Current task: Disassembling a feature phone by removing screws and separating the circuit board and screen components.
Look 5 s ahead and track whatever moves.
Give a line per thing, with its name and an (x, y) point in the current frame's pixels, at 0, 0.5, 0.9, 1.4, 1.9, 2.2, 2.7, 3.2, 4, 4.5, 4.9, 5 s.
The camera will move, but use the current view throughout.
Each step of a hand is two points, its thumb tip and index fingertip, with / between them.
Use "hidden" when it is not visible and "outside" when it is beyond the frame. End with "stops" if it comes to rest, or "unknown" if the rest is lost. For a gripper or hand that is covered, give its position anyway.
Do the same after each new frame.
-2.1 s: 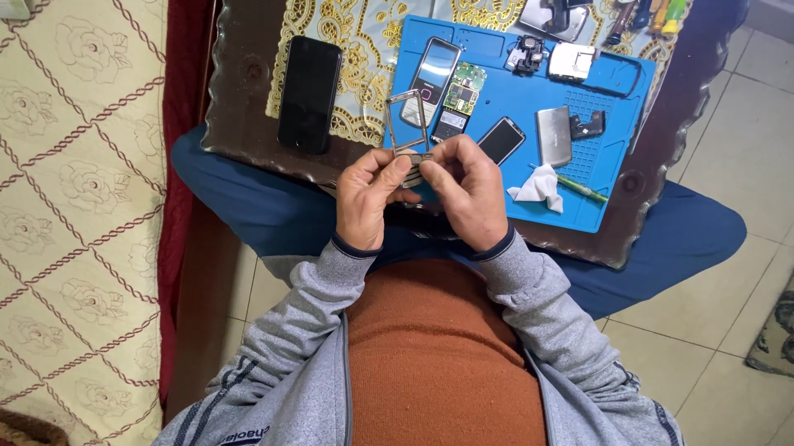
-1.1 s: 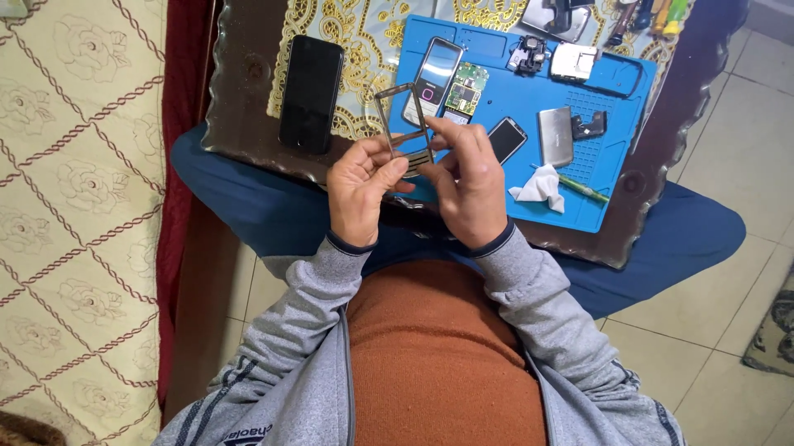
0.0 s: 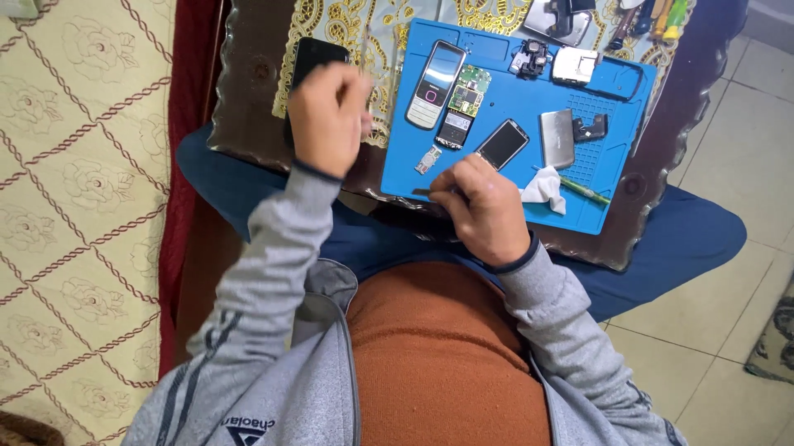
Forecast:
bare silver phone frame: (395, 64) (387, 15) (386, 24) stops
silver phone front housing: (435, 84) (435, 84) (435, 84) (439, 81) (440, 80) (420, 69) (406, 104) (441, 175) (440, 172) (435, 159) (427, 158) (425, 156)
silver number keypad: (424, 193) (445, 197) (444, 196) (442, 199) (441, 197) (437, 193) stops
silver number keypad: (423, 114) (423, 114) hidden hidden hidden hidden (413, 140) (415, 147) (426, 179) (432, 197) (426, 195) (425, 193)
navigation key strip: (431, 95) (431, 95) (431, 95) (435, 96) (426, 104) (419, 110) (408, 119) (430, 164) (425, 167) (434, 175) stops
left hand: (368, 84)/(369, 90) outside/(351, 13) (434, 120)/(429, 90) (431, 127)/(425, 90) (422, 119)/(429, 77) (399, 90)/(404, 75) (399, 124)/(397, 122) (422, 171)/(428, 169) (413, 165)/(416, 161) (423, 178)/(423, 177) stops
right hand: (441, 199)/(439, 193) (459, 207)/(461, 199) (456, 207)/(459, 198) (448, 203)/(452, 199) (445, 202)/(448, 197) (446, 193)/(447, 186) (466, 166)/(465, 157) (449, 185)/(431, 166) (447, 180)/(443, 157) (448, 175)/(442, 176) (435, 174)/(440, 157) (433, 174)/(435, 166)

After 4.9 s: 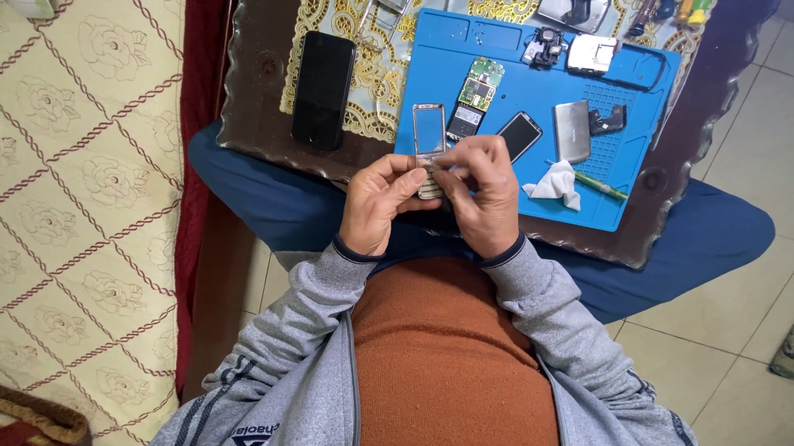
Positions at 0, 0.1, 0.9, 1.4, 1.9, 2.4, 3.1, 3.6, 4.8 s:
silver phone front housing: (429, 150) (428, 148) (396, 118) (415, 126) (416, 134) (389, 126) (391, 120) (397, 122) (402, 129)
silver number keypad: (429, 188) (428, 186) (407, 152) (416, 162) (427, 129) (438, 97) (441, 86) stops
navigation key strip: (431, 166) (430, 166) (424, 95) stops
left hand: (421, 168)/(425, 166) (421, 168)/(423, 165) (394, 139)/(392, 138) (403, 140)/(404, 147) (400, 144)/(401, 151) (379, 145)/(383, 144) (381, 140)/(383, 135) (387, 142)/(388, 136) (391, 148)/(393, 142)
right hand: (437, 167)/(443, 149) (436, 166)/(437, 158) (418, 157)/(422, 126) (426, 157)/(420, 144) (423, 152)/(431, 154) (458, 86)/(456, 86) (437, 176)/(451, 166) (441, 180)/(456, 172) (447, 172)/(451, 170)

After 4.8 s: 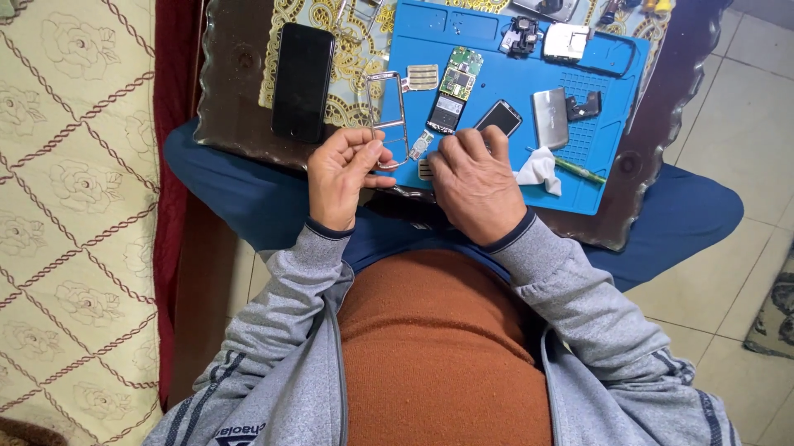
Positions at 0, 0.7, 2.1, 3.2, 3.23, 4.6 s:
silver phone front housing: (387, 121) (388, 123) (410, 124) (438, 144) (439, 143) (424, 151)
left hand: (377, 140)/(378, 135) (375, 141)/(378, 136) (407, 152)/(407, 146) (417, 162)/(424, 163) (416, 162)/(424, 162) (414, 171)/(415, 175)
right hand: (434, 163)/(437, 161) (429, 154)/(430, 149) (438, 167)/(425, 155) (444, 173)/(444, 177) (443, 172)/(444, 176) (436, 169)/(434, 172)

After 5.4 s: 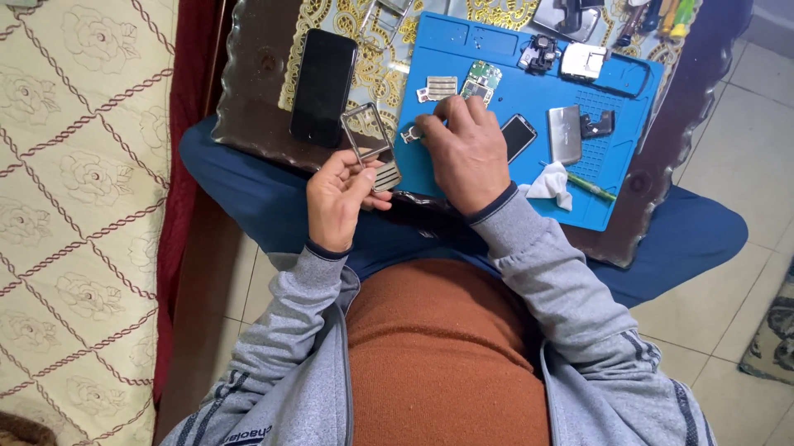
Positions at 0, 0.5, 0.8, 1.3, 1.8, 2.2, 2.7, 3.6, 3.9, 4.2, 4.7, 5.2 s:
silver phone front housing: (371, 147) (366, 143) (367, 144) (367, 144) (365, 141) (377, 144) (430, 158) (436, 159) (436, 159) (436, 160) (432, 162) (430, 154)
silver number keypad: (385, 177) (381, 172) (382, 173) (383, 172) (381, 169) (389, 172) (429, 191) (434, 192) (434, 193) (433, 194) (429, 195) (437, 187)
navigation key strip: (412, 134) (410, 130) (410, 130) (414, 135) (427, 157) (444, 170) (436, 173) (432, 170) (432, 171) (432, 173) (429, 175) (431, 167)
left hand: (369, 169)/(373, 157) (364, 166)/(368, 153) (364, 165)/(369, 152) (366, 165)/(369, 152) (364, 163)/(368, 150) (373, 164)/(379, 153) (418, 179)/(422, 165) (423, 181)/(424, 169) (423, 182)/(425, 169) (422, 183)/(426, 171) (417, 174)/(425, 177) (423, 174)/(428, 176)
right hand: (423, 127)/(420, 121) (423, 137)/(429, 128) (424, 126)/(423, 124) (429, 121)/(432, 125) (435, 149)/(441, 157) (463, 161)/(458, 180) (458, 177)/(455, 168) (450, 172)/(450, 164) (450, 173)/(449, 165) (449, 170)/(445, 166) (440, 170)/(439, 167) (441, 163)/(447, 168)

